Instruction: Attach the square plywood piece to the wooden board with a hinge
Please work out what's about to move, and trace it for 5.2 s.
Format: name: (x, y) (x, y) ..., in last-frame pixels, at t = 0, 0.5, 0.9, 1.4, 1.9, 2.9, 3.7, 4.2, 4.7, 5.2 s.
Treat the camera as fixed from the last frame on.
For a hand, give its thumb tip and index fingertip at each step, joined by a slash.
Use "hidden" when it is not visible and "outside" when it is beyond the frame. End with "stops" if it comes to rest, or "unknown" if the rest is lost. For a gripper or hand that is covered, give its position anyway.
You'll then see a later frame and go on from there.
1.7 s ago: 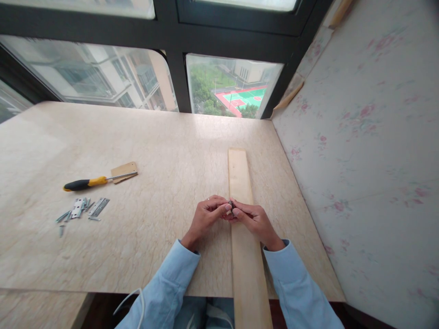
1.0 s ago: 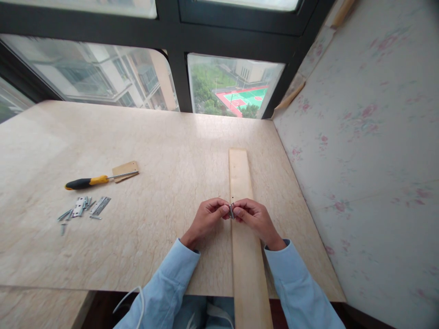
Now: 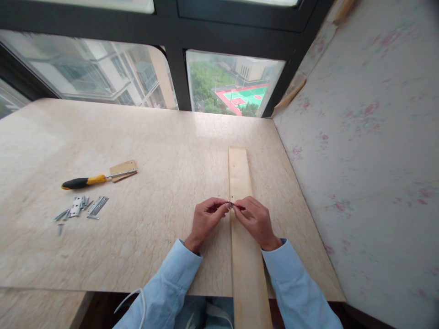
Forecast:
left hand: (230, 205)/(229, 205) (228, 207)/(229, 209) (230, 210)/(231, 212) (224, 209)/(224, 211) (226, 213)/(228, 210) (228, 211)/(228, 208) (234, 203)/(230, 200) (233, 203)/(228, 199) (230, 204)/(229, 201) (228, 203)/(225, 195)
right hand: (235, 207)/(232, 208) (236, 207)/(235, 208) (237, 209)/(235, 211) (231, 214)/(228, 210) (233, 214)/(231, 206) (237, 207)/(230, 209) (242, 199)/(238, 191) (240, 200)/(237, 193) (235, 204)/(231, 198) (235, 204)/(232, 198)

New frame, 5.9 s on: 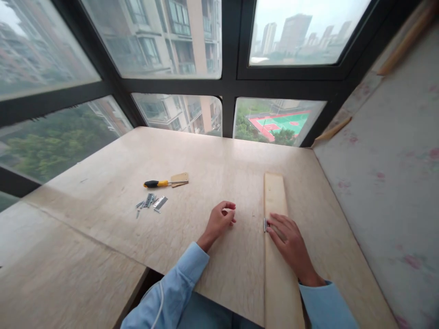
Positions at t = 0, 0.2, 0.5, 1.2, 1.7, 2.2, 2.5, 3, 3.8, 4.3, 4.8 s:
square plywood piece: (180, 179) (180, 179) (180, 179) (180, 179) (180, 179) (179, 181) (180, 178) (204, 189) (248, 222) (256, 222) (252, 221)
silver screw: (157, 211) (157, 211) (157, 214) (156, 220) (155, 225) (166, 222) stops
left hand: (234, 211)/(235, 208) (205, 193)/(208, 189) (176, 185)/(180, 173) (165, 197)/(171, 196) (176, 191)/(173, 169) (176, 187)/(176, 169) (176, 185)/(176, 165) (199, 198)/(200, 174) (242, 232)/(246, 208) (264, 230)/(271, 210) (264, 231)/(271, 211)

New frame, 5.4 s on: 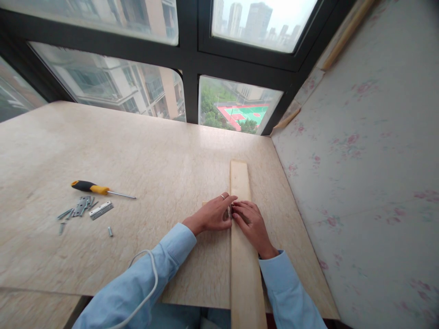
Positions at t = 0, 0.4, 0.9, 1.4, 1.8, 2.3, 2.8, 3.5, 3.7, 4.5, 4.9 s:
left hand: (230, 219)/(238, 200) (229, 219)/(237, 201) (228, 218)/(235, 201) (226, 216)/(230, 199) (223, 222)/(225, 196) (221, 222)/(224, 198) (224, 220)/(228, 198) stops
right hand: (235, 213)/(231, 208) (232, 219)/(233, 203) (231, 216)/(229, 202) (230, 216)/(227, 200) (229, 216)/(227, 199) (230, 216)/(228, 198) (231, 216)/(230, 198) (230, 218)/(229, 200) stops

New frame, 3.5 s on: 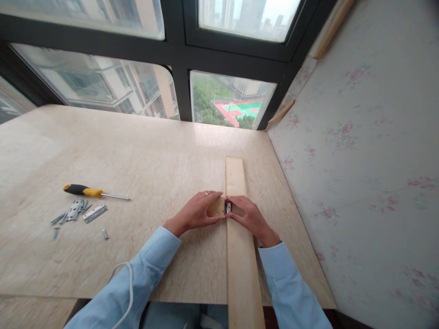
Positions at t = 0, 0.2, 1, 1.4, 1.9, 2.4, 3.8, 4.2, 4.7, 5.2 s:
left hand: (221, 218)/(223, 195) (221, 217)/(224, 196) (221, 217)/(222, 196) (221, 218)/(222, 196) (220, 219)/(222, 200) (224, 217)/(227, 199) (214, 220)/(216, 201) (171, 240)/(174, 227) (158, 249)/(165, 241) (157, 252)/(164, 244)
right hand: (226, 215)/(224, 197) (226, 215)/(224, 198) (227, 214)/(224, 199) (228, 213)/(225, 199) (229, 213)/(226, 200) (233, 212)/(226, 200) (242, 206)/(237, 199) (246, 209)/(245, 202) (209, 236)/(205, 206) (97, 198)/(99, 191)

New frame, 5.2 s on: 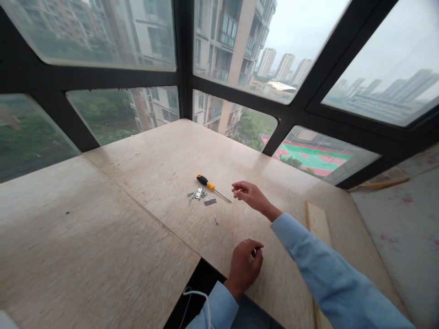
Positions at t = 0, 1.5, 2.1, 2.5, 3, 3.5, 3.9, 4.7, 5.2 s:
silver screw: (216, 220) (226, 218) (328, 250) (348, 261) (323, 244) (320, 245) stops
left hand: (258, 253)/(263, 249) (256, 249)/(261, 249) (263, 248)/(260, 245) (282, 243)/(274, 238) (298, 244)/(301, 244) (304, 240)/(308, 239) (243, 208)/(239, 203) (238, 216)/(235, 212) (244, 223)/(241, 220)
right hand: (235, 192)/(231, 187) (227, 223)/(226, 223) (339, 251)/(330, 250) (355, 262)/(350, 261) (329, 248)/(325, 247) (325, 248)/(322, 248) (326, 249)/(323, 250) (327, 248)/(323, 248) (322, 248)/(320, 248)

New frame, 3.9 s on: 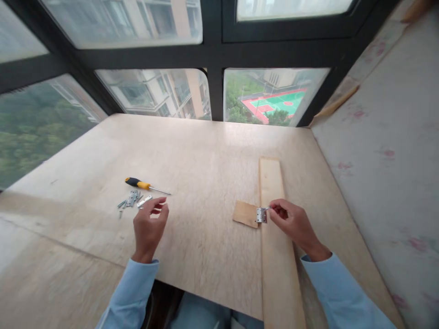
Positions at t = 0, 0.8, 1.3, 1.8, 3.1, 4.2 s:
left hand: (165, 204)/(165, 198) (168, 213)/(169, 208) (177, 217)/(177, 214) (177, 217)/(177, 214) (135, 204)/(138, 204) (135, 204)/(134, 205)
right hand: (270, 209)/(269, 210) (270, 208)/(267, 210) (267, 209)/(266, 210) (267, 210)/(264, 208) (244, 252)/(242, 255) (244, 251)/(243, 254)

